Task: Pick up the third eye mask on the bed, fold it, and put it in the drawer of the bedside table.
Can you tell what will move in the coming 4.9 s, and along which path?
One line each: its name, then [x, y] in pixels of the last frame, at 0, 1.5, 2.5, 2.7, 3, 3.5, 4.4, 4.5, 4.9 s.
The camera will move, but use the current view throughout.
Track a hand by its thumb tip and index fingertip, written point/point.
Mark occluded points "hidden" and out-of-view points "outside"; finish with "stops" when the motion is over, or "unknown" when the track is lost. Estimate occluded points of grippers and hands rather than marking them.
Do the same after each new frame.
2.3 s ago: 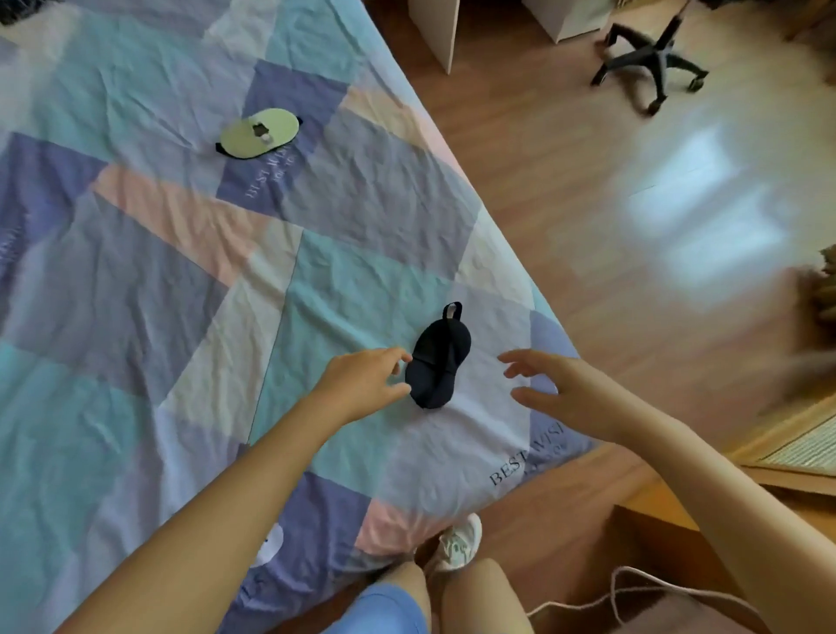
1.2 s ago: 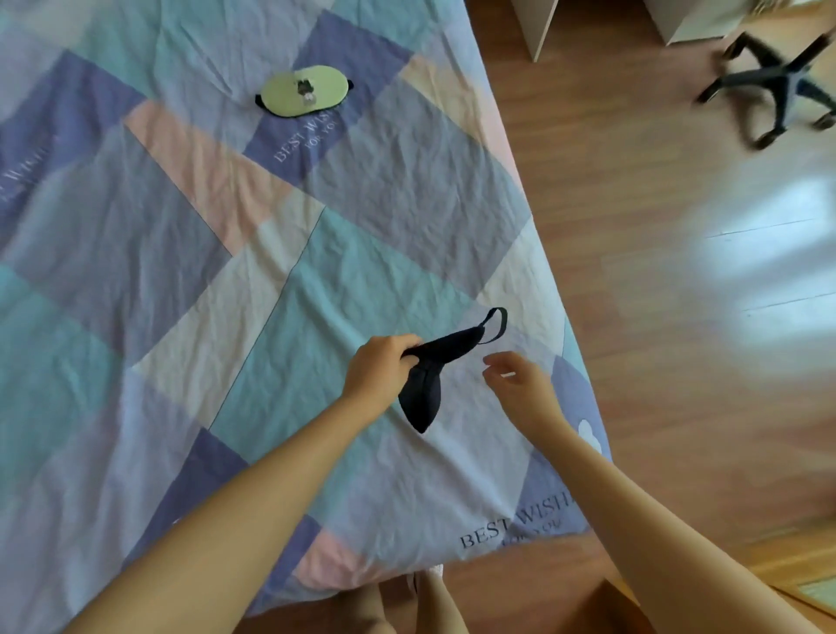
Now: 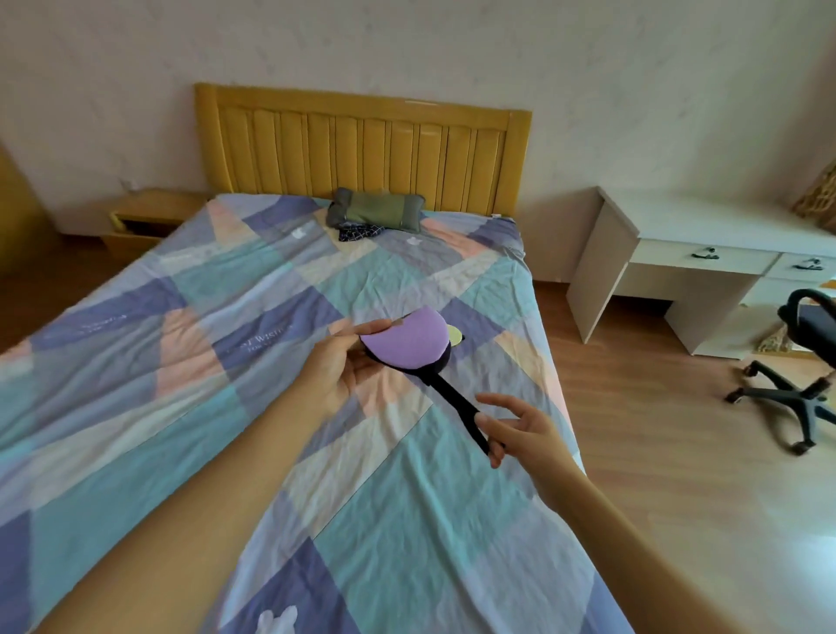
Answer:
purple eye mask with black back and strap: [410, 341] outside outside outside outside hidden hidden hidden hidden
left hand: [369, 341]/[389, 326] [9, 372]/[3, 359] outside outside outside unknown
right hand: [478, 417]/[475, 403] [148, 364]/[136, 314] outside outside outside unknown

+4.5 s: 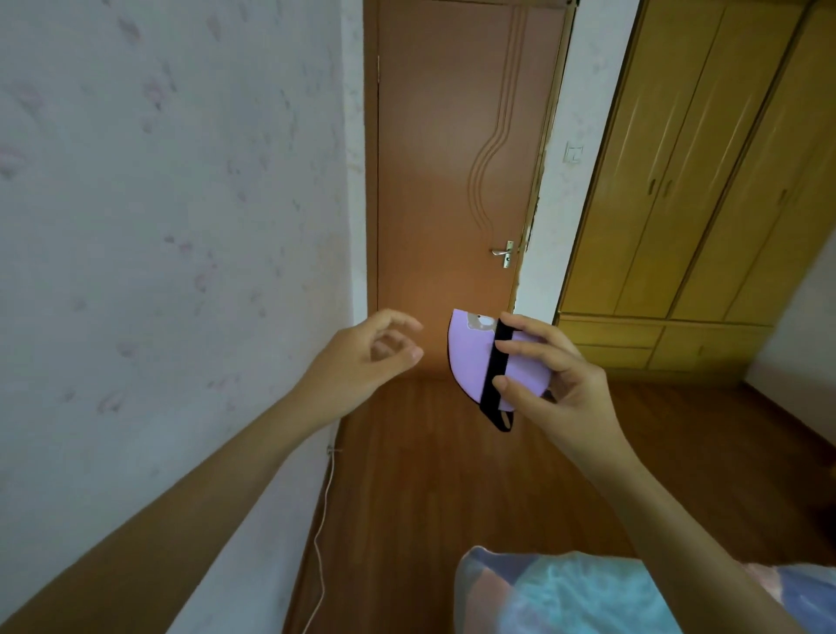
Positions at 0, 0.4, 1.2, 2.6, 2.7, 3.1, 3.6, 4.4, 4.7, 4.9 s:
purple eye mask with black back and strap: [495, 361] [459, 283] [507, 225] [783, 236] [802, 240] outside outside outside outside outside
left hand: [422, 347]/[424, 331] [406, 289]/[413, 267] [478, 232]/[486, 220] [756, 256]/[772, 251] [772, 258]/[788, 253] outside outside outside outside outside
right hand: [496, 382]/[492, 347] [459, 296]/[456, 274] [508, 233]/[508, 221] [789, 259]/[794, 250] [809, 262]/[814, 253] outside outside outside outside outside

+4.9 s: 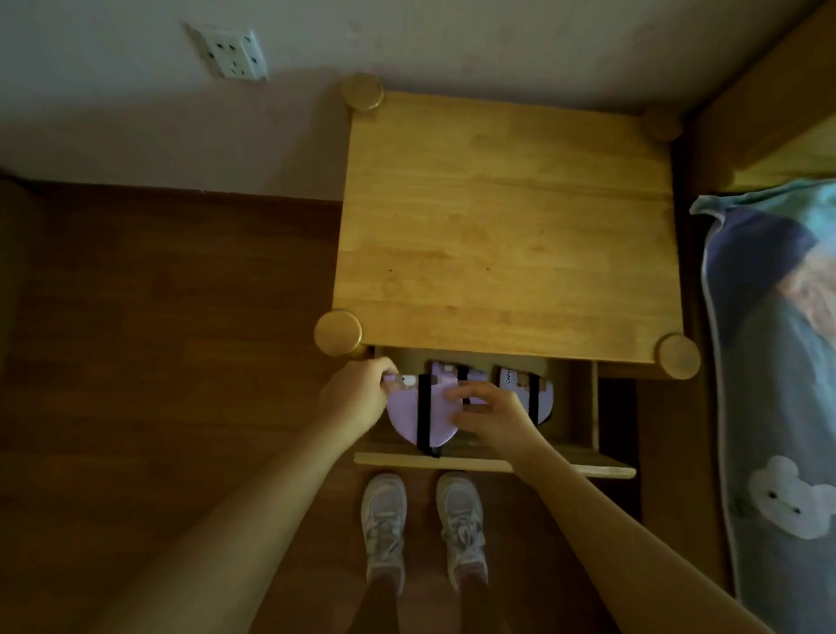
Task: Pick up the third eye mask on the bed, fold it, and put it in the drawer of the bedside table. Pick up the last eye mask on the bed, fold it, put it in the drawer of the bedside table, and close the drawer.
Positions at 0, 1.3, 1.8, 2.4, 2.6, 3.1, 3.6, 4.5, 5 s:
purple eye mask with black back and strap: [423, 409] [421, 386] [476, 430] hidden hidden hidden hidden hidden hidden
left hand: [395, 379]/[399, 380] [422, 380]/[426, 365] [556, 309]/[556, 281] unknown
right hand: [454, 417]/[445, 397] [470, 396]/[466, 370] [645, 320]/[630, 261] unknown

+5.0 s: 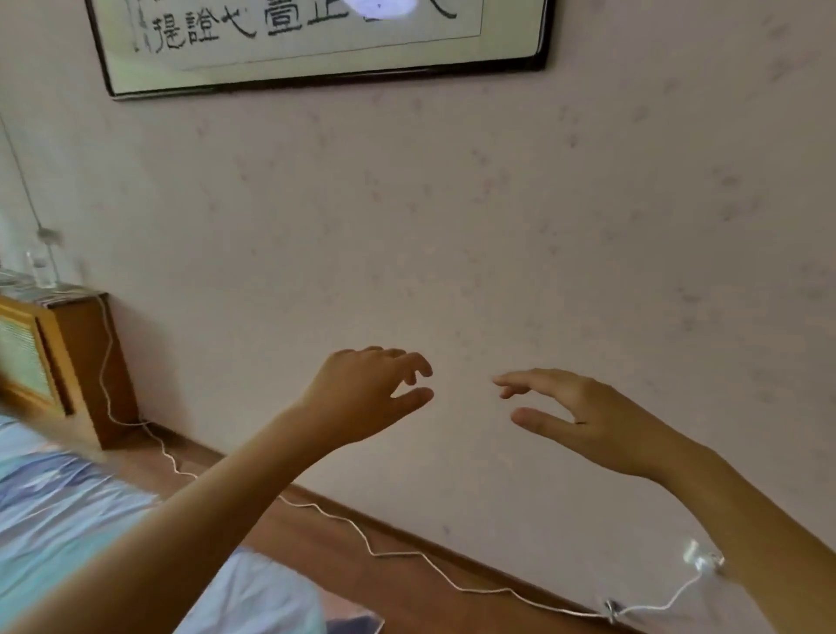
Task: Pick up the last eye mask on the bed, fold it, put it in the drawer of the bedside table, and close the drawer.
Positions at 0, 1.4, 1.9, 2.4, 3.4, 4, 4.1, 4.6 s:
left hand: [436, 388]/[436, 367] [334, 272]/[325, 266] [253, 274]/[240, 270] [162, 284]/[147, 283] outside outside outside outside
right hand: [516, 414]/[490, 378] [357, 265]/[343, 258] [269, 269]/[253, 264] [189, 274]/[170, 271] [30, 256]/[11, 252] outside outside outside

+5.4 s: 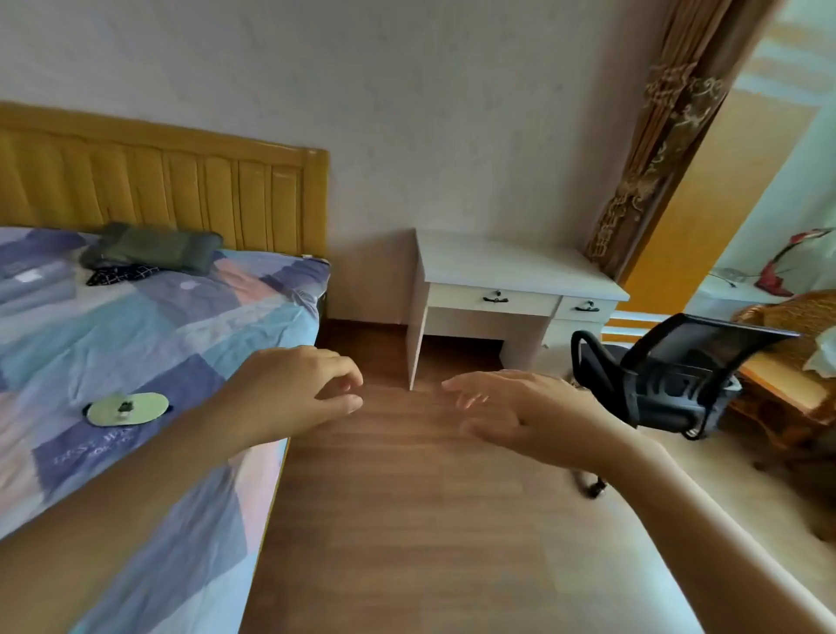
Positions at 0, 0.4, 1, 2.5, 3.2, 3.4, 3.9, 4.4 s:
light green eye mask with black strap: [127, 409] [127, 409] [127, 409] [124, 398] [70, 270] [40, 224] [11, 163] outside
left hand: [368, 398]/[364, 382] [306, 296]/[307, 295] [184, 306]/[184, 310] [112, 397]/[97, 403] [77, 261]/[67, 268] [44, 222]/[40, 221] [20, 156]/[2, 162] outside
right hand: [461, 421]/[439, 380] [365, 303]/[346, 284] [242, 270]/[224, 267] [135, 387]/[119, 389] [73, 259]/[72, 259] [76, 238]/[70, 240] [74, 214]/[68, 211] [75, 130]/[52, 112]

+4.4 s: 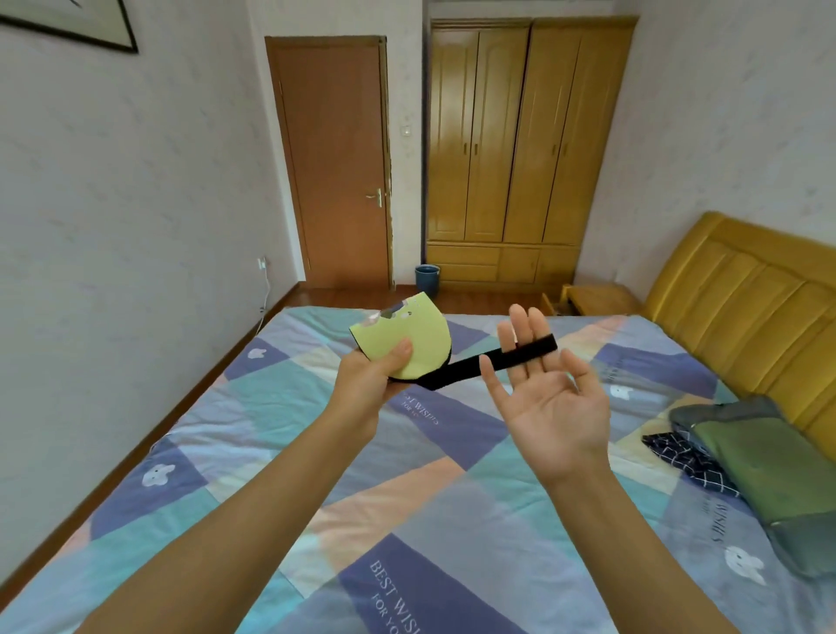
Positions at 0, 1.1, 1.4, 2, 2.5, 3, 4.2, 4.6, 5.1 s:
light green eye mask with black strap: [404, 340] [429, 339] [429, 357] [435, 351] [390, 366] [98, 550] hidden hidden hidden
left hand: [409, 344]/[404, 335] [429, 343]/[432, 322] [428, 361]/[434, 335] [437, 355]/[442, 336] [395, 371]/[397, 349] [96, 582]/[115, 547] unknown
right hand: [550, 349]/[529, 315] [446, 388]/[469, 317] [475, 374]/[487, 317] [462, 422]/[502, 328] [442, 421]/[494, 339] [45, 633]/[74, 458] unknown

